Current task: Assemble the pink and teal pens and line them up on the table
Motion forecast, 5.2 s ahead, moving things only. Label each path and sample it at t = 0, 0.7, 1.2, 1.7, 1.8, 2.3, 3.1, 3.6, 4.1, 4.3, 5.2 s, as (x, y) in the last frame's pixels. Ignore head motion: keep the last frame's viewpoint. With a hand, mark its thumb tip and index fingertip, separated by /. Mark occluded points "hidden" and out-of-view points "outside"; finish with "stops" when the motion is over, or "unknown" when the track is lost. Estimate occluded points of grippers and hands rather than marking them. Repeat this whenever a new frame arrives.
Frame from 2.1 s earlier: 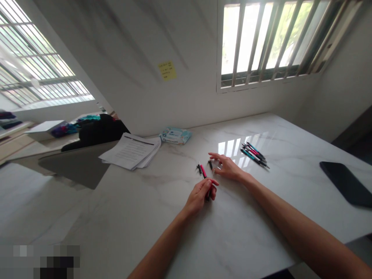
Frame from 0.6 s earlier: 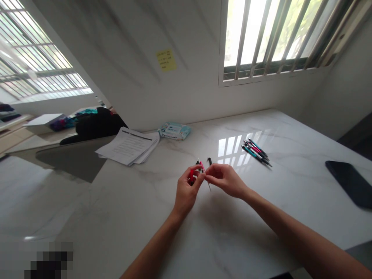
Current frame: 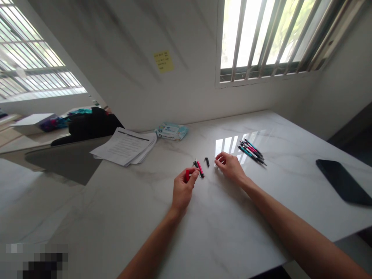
pink pen barrel: (188, 175) (190, 174) (190, 175) (191, 175) (191, 175) (191, 178) (189, 177) (193, 170) (189, 174) (189, 174) (196, 168)
left hand: (199, 171)/(199, 172) (200, 172)/(201, 173) (200, 172)/(202, 174) (201, 173)/(202, 174) (201, 173)/(202, 174) (203, 173)/(203, 178) (201, 172)/(200, 169) (194, 170)/(201, 170) (192, 168)/(191, 165) (192, 168)/(189, 167) (190, 166)/(189, 164)
right hand: (216, 161)/(216, 161) (209, 172)/(204, 166) (213, 171)/(206, 164) (214, 171)/(207, 166) (214, 171)/(207, 165) (206, 182)/(197, 173) (215, 171)/(207, 164) (214, 168)/(208, 159) (205, 174)/(205, 173) (195, 194)/(198, 187) (204, 173)/(206, 171)

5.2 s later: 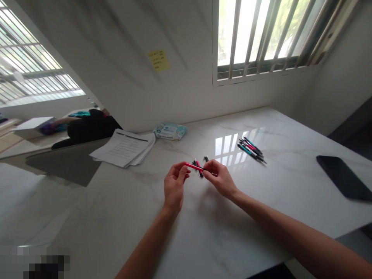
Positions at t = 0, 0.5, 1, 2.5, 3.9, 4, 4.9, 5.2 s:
pink pen barrel: (195, 167) (205, 167) (212, 155) (213, 163) (209, 166) stops
left hand: (188, 166)/(187, 164) (204, 175)/(202, 174) (204, 174)/(202, 173) (201, 172)/(206, 174) (205, 174)/(204, 178) (206, 175)/(205, 180) stops
right hand: (202, 173)/(204, 171) (208, 163)/(205, 160) (215, 156)/(211, 152) (216, 165)/(212, 165) (207, 159)/(205, 161) (203, 158)/(201, 159) (206, 159)/(204, 160) (206, 160)/(204, 160)

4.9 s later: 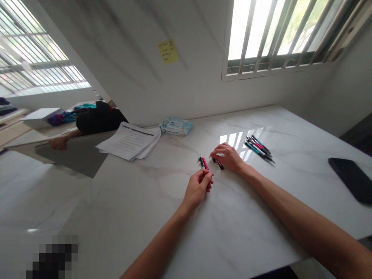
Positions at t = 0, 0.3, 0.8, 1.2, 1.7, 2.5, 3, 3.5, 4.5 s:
pink pen barrel: (259, 145) (259, 145) (259, 145) (259, 145) (261, 144) (212, 174) (212, 176) (211, 178) (213, 186)
left hand: (214, 173)/(214, 177) (214, 173)/(213, 177) (213, 173)/(214, 177) (213, 173)/(213, 176) (212, 174)/(213, 176) (214, 176)/(215, 176) (216, 176)/(217, 171) (214, 173)/(216, 175) (215, 176)/(219, 185)
right hand: (212, 156)/(210, 156) (212, 156)/(210, 156) (231, 139)/(229, 140) (260, 141)/(258, 141) (259, 146)/(257, 144) (216, 176)/(213, 172) (220, 161)/(230, 170) (220, 167)/(220, 169) (224, 170)/(222, 167)

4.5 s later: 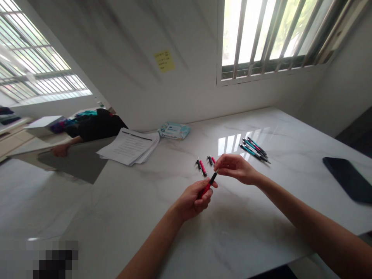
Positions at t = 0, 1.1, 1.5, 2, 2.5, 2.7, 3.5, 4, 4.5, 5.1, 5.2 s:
pink pen barrel: (206, 188) (202, 191) (197, 170) (203, 174) (202, 173) (203, 173) (203, 175) (203, 177) (204, 177) (206, 179) (207, 181)
black pen grip section: (213, 177) (206, 178) (202, 163) (214, 168) (208, 166) (210, 165) (208, 169) (208, 170) (208, 169) (214, 158) (219, 153)
left hand: (210, 179)/(215, 187) (207, 181)/(214, 182) (201, 171)/(204, 167) (207, 175)/(207, 180) (205, 174)/(206, 180) (206, 174)/(208, 179) (207, 173)/(208, 179) (207, 174)/(209, 179) (206, 174)/(209, 180) (210, 176)/(214, 180) (211, 177)/(214, 181)
right hand: (218, 173)/(217, 170) (219, 154)/(217, 151) (210, 173)/(214, 172) (204, 170)/(215, 177) (205, 171)/(202, 167) (208, 171)/(201, 158) (209, 167)/(205, 154) (209, 167)/(205, 156) (208, 167)/(204, 159) (216, 159)/(217, 152) (222, 153)/(223, 147)

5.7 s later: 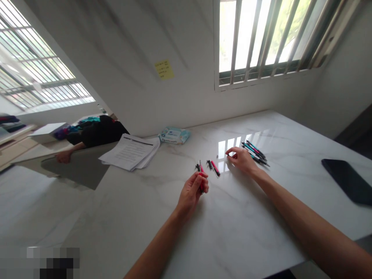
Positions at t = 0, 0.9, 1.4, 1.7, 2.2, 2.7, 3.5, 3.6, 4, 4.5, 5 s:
pink pen barrel: (202, 182) (203, 184) (203, 185) (204, 185) (203, 185) (206, 179) (189, 179) (185, 177) (192, 178) stops
black pen grip section: (228, 156) (219, 160) (220, 158) stops
thin pen refill: (201, 166) (205, 167) (206, 167) (206, 167) (205, 166) (206, 170) (210, 185) (209, 184) (231, 156) hidden hidden
left hand: (202, 175)/(207, 178) (205, 176)/(210, 179) (205, 176)/(210, 180) (205, 176)/(210, 180) (204, 174)/(209, 180) (205, 175)/(208, 185) (202, 175)/(201, 175) (197, 171)/(196, 173) (204, 175)/(203, 176) stops
right hand: (229, 157)/(226, 155) (222, 157)/(221, 155) (222, 159)/(220, 157) (224, 158)/(222, 156) (223, 156)/(222, 155) (205, 175)/(204, 177) (204, 183)/(203, 183) (207, 181)/(207, 181) (230, 154)/(229, 153) (221, 159)/(217, 153) (222, 160)/(219, 155)

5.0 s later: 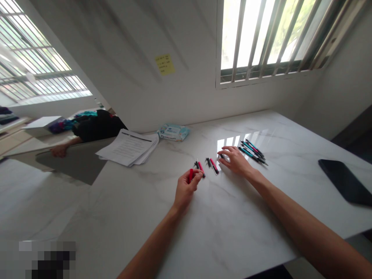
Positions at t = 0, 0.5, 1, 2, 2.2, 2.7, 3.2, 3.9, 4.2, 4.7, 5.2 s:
pink pen barrel: (191, 176) (191, 176) (191, 175) (191, 175) (191, 176) (191, 175) (193, 176) (195, 177) (196, 174) (196, 169) (195, 172)
left hand: (203, 173)/(202, 175) (204, 173)/(203, 175) (203, 173)/(203, 174) (203, 173)/(203, 175) (203, 173)/(203, 174) (203, 173)/(203, 176) (204, 173)/(205, 176) (205, 173)/(205, 179) (202, 171)/(204, 174) (196, 171)/(198, 166) (192, 168)/(188, 166)
right hand: (221, 159)/(217, 154) (226, 159)/(216, 150) (223, 160)/(217, 153) (228, 157)/(224, 156) (227, 158)/(224, 158) (227, 160)/(225, 161) (219, 165)/(214, 158) (210, 173)/(205, 168) (223, 158)/(217, 154) (220, 162)/(214, 159) (200, 186)/(204, 183)

